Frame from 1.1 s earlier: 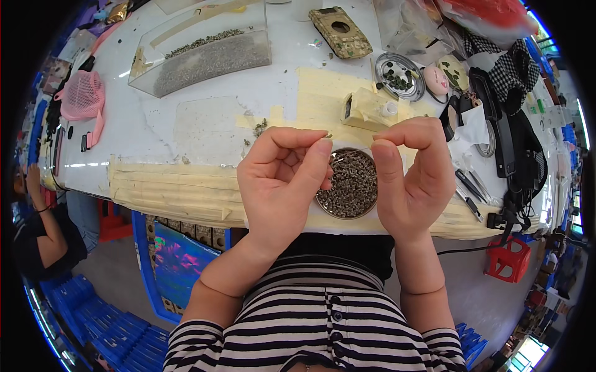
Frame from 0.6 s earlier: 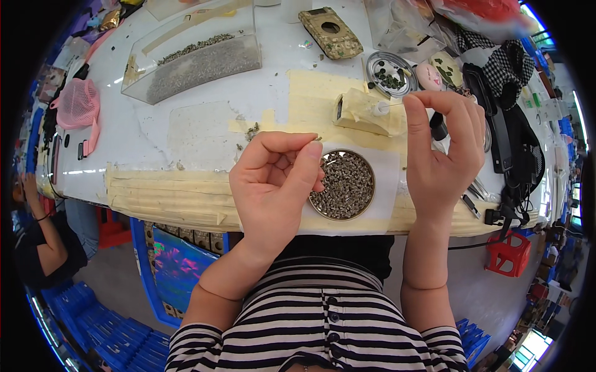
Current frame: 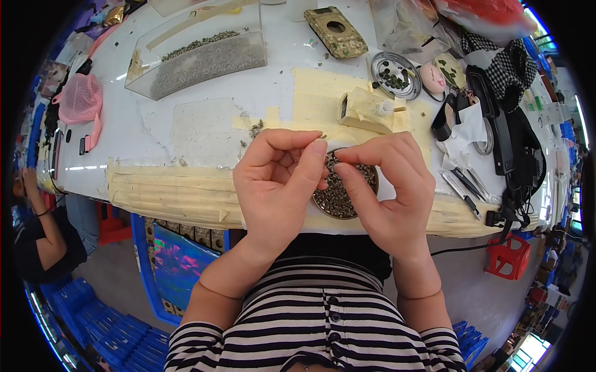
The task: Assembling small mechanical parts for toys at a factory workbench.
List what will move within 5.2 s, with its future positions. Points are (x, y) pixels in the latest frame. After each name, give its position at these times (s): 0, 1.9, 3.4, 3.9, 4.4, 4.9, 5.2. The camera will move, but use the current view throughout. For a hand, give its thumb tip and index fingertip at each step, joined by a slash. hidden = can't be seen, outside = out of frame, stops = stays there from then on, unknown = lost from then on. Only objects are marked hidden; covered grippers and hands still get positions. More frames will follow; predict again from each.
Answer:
small olive toy part: (323, 136) (324, 136) (336, 155) (338, 152) (328, 143) (333, 145) (335, 145)
tiny olive toy fitting: (334, 160) (370, 159) hidden hidden (350, 171) (357, 174) (358, 170)
left hand: (317, 147)/(314, 135) (318, 147)/(316, 135) (329, 171)/(325, 151) (330, 168)/(328, 149) (315, 154)/(318, 137) (322, 157)/(326, 138) (324, 156)/(329, 141)
right hand: (343, 167)/(349, 159) (359, 156)/(375, 154) (344, 178)/(346, 172) (346, 175)/(351, 171) (346, 176)/(355, 168) (352, 177)/(359, 167) (353, 172)/(362, 164)

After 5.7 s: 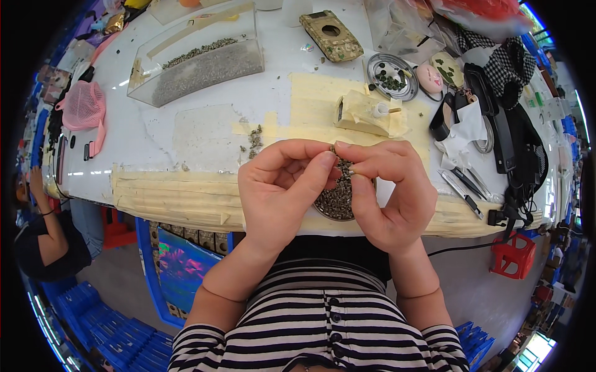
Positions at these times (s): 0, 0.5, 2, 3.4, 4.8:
small olive toy part: (332, 148) (336, 154) (333, 149) (342, 157) (336, 156)
tiny olive toy fitting: (352, 172) (341, 154) hidden hidden hidden
left hand: (323, 159)/(324, 145) (326, 166)/(327, 151) (321, 160)/(324, 147) (330, 168)/(333, 156) (325, 167)/(325, 154)
right hand: (350, 174)/(356, 168) (344, 160)/(352, 158) (346, 172)/(343, 147) (347, 168)/(355, 157) (350, 175)/(348, 152)

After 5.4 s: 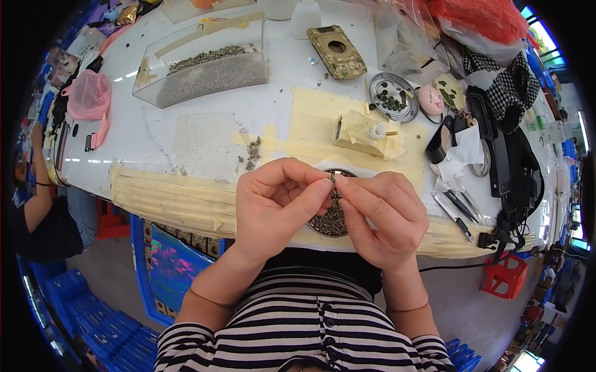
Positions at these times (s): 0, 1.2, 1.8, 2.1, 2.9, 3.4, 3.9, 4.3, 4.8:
small olive toy part: (332, 177) (338, 191) (336, 180) (335, 175) stops
left hand: (320, 186)/(323, 178) (327, 198)/(328, 187) (324, 187)/(326, 178) (324, 182)/(325, 173) (324, 186)/(328, 173) (324, 183)/(329, 174) stops
right hand: (342, 197)/(339, 177) (350, 205)/(353, 190) (351, 193)/(353, 178) (350, 193)/(351, 179) (347, 195)/(344, 176) stops

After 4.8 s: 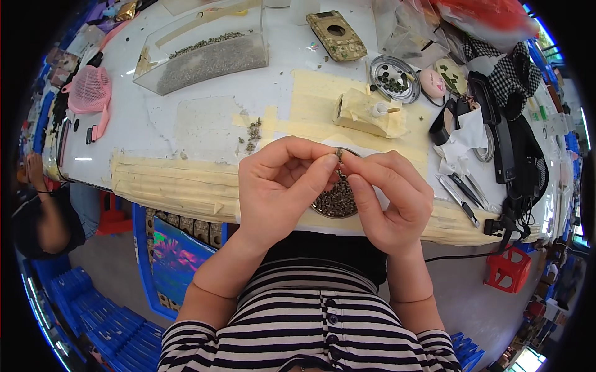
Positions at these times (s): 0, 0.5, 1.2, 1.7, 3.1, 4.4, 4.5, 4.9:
small olive toy part: (339, 153) (340, 158) (353, 177) (350, 174) (352, 185) (345, 177) (344, 176) (341, 174)
left hand: (326, 159)/(329, 152) (330, 166)/(331, 154) (343, 187)/(352, 170) (338, 180)/(344, 163) (341, 188)/(347, 176) (338, 182)/(334, 170) stops
right hand: (348, 177)/(345, 154) (354, 167)/(356, 151) (352, 176)/(353, 166) (354, 172)/(359, 164) (354, 181)/(356, 184) (355, 179)/(354, 171) (356, 179)/(352, 169) (350, 183)/(347, 162)

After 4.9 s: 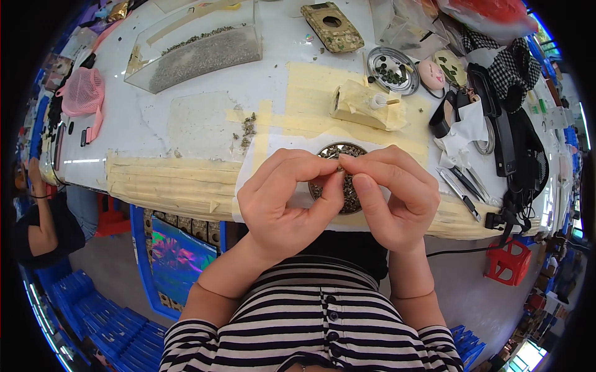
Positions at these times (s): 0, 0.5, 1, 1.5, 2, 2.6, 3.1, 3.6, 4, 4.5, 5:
small olive toy part: (340, 168) (334, 167) (309, 186) (318, 186) (323, 188) (285, 150) (290, 139) stops
left hand: (334, 175)/(330, 162) (328, 177)/(322, 161) (289, 184)/(311, 193) (300, 182)/(320, 193) (305, 184)/(324, 191) (280, 158)/(278, 154) (236, 147)/(235, 135) (248, 145)/(242, 141) (248, 143)/(243, 142) (243, 140)/(239, 139) (246, 144)/(240, 140)
right hand: (349, 178)/(346, 157) (349, 182)/(351, 154) (352, 174)/(354, 154) (338, 191)/(333, 164) (329, 203)/(323, 175) (341, 166)/(347, 159) (357, 154)/(359, 153) (366, 155)/(368, 149) (346, 168)/(348, 159) (350, 160)/(354, 159) (352, 163)/(350, 154)

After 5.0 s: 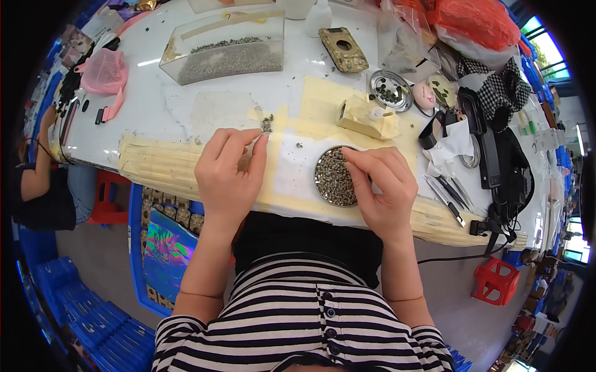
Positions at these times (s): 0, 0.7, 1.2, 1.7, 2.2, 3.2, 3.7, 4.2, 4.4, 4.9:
small olive toy part: hidden hidden (290, 127) (319, 142) (350, 158) (351, 155) (353, 160) (351, 160) (348, 147) (333, 134)
left hand: (262, 140)/(257, 135) (267, 132)/(268, 124) (280, 135)/(274, 131) (338, 171)/(331, 125) (340, 163)/(341, 153) (339, 160)/(349, 142) (344, 163)/(352, 147) (339, 165)/(344, 153) (333, 149)/(339, 137) (323, 136)/(333, 128)
right hand: (351, 164)/(350, 154) (358, 169)/(359, 159) (353, 174)/(355, 162) (345, 167)/(344, 151) (352, 161)/(357, 148) (356, 161)/(362, 154) (352, 162)/(363, 158) (351, 159)/(362, 158) (369, 154)/(379, 152) (390, 123)/(397, 114)

